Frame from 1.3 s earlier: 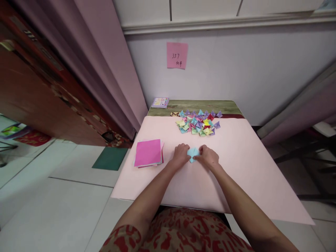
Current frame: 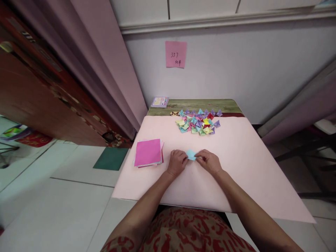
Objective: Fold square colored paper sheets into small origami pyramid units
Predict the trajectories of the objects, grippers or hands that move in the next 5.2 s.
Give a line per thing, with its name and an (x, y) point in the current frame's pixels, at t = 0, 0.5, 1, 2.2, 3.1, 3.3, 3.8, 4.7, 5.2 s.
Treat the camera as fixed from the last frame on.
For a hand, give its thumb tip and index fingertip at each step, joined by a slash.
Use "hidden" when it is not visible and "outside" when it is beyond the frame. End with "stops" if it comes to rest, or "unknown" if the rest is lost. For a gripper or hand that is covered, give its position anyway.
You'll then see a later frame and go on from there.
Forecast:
left hand: (187, 159)/(188, 159) (185, 155)/(184, 154) (189, 162)/(193, 158) (191, 167)/(193, 161) (190, 158)/(187, 161) (190, 158)/(187, 162) (189, 157)/(187, 161) (199, 164)/(195, 168) (197, 158)/(196, 158)
right hand: (197, 158)/(195, 157) (195, 153)/(197, 154) (194, 154)/(191, 152) (190, 155)/(191, 153) (189, 154)/(192, 153) (189, 154)/(191, 155) (191, 155)/(193, 154) (198, 154)/(198, 157) (200, 153)/(200, 153)

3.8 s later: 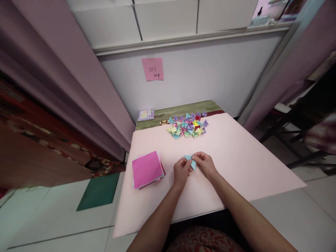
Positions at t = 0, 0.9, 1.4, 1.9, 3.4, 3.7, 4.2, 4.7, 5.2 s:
light blue folded origami paper: (191, 162) (196, 159) (199, 159) (202, 158) (192, 162) (195, 161) (196, 161) (198, 161) (201, 161)
left hand: (191, 160)/(190, 165) (202, 164)/(200, 170) (199, 159)/(197, 160) (201, 157)/(200, 157) (191, 163)/(193, 164) (193, 164)/(193, 160) (195, 165)/(194, 160) (195, 166)/(194, 159) (197, 168)/(195, 157)
right hand: (193, 157)/(193, 156) (199, 155)/(199, 158) (201, 154)/(200, 154) (204, 152)/(202, 154) (197, 165)/(193, 161) (198, 163)/(195, 162) (199, 162)/(196, 161) stops

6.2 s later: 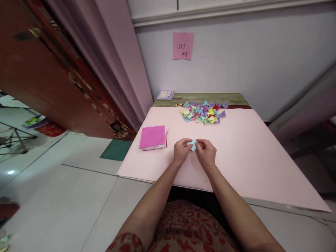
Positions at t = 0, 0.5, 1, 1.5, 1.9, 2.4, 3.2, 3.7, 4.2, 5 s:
light blue folded origami paper: (193, 145) (194, 145) (194, 144) (194, 144) (194, 145) (194, 146) (193, 144) (193, 144) (194, 137) (194, 145)
left hand: (193, 145)/(193, 141) (192, 145)/(194, 145) (190, 146)/(193, 145) (192, 142)/(192, 143) (191, 140)/(191, 142) (191, 141)/(194, 143) (188, 146)/(193, 139) (186, 144)/(190, 135) (189, 142)/(187, 138) (190, 146)/(192, 147)

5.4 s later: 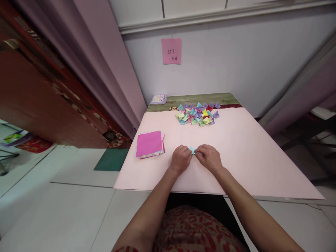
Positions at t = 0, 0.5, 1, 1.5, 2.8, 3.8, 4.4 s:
light blue folded origami paper: (193, 150) (192, 149) (192, 149) (191, 151) (192, 129) (189, 132) (192, 126)
left hand: (191, 154)/(191, 155) (188, 151)/(190, 148) (189, 153)/(192, 153) (189, 156)/(192, 151) (192, 128)/(191, 130) (187, 125)/(187, 133) (192, 127)/(189, 129)
right hand: (197, 153)/(195, 153) (196, 150)/(198, 151) (196, 149)/(197, 150) (195, 149)/(196, 150) (193, 128)/(195, 129) (191, 128)/(192, 132) (194, 125)/(194, 127)

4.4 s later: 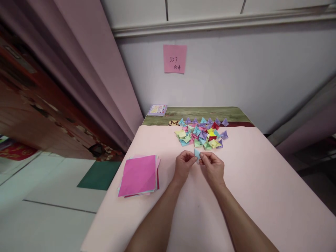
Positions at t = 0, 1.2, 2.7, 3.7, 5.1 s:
light blue folded origami paper: (197, 155) (197, 157) (197, 157) (199, 162) (200, 161)
left hand: (198, 158)/(194, 159) (198, 157)/(196, 157) (198, 159)/(198, 157) (185, 150)/(187, 151) (193, 160)/(193, 161)

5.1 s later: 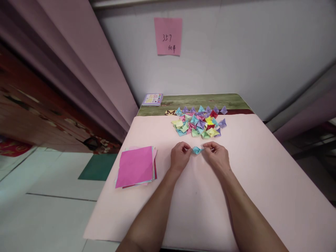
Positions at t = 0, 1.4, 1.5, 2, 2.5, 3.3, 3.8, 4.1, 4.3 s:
light blue folded origami paper: (196, 150) (196, 151) (196, 151) (196, 151) (196, 151) (197, 126) hidden hidden hidden
left hand: (190, 150)/(190, 150) (193, 151)/(193, 152) (193, 151)/(193, 151) (193, 151)/(194, 151) (192, 151)/(193, 150) (186, 146)/(184, 140) (187, 149)/(188, 143) (196, 168)/(194, 159) (174, 173)/(168, 165)
right hand: (207, 149)/(204, 147) (202, 151)/(199, 150) (203, 152)/(199, 150) (205, 154)/(200, 151) (205, 154)/(203, 153) (201, 131)/(200, 128) (208, 157)/(205, 155) (204, 164)/(201, 162) (205, 164)/(202, 162)

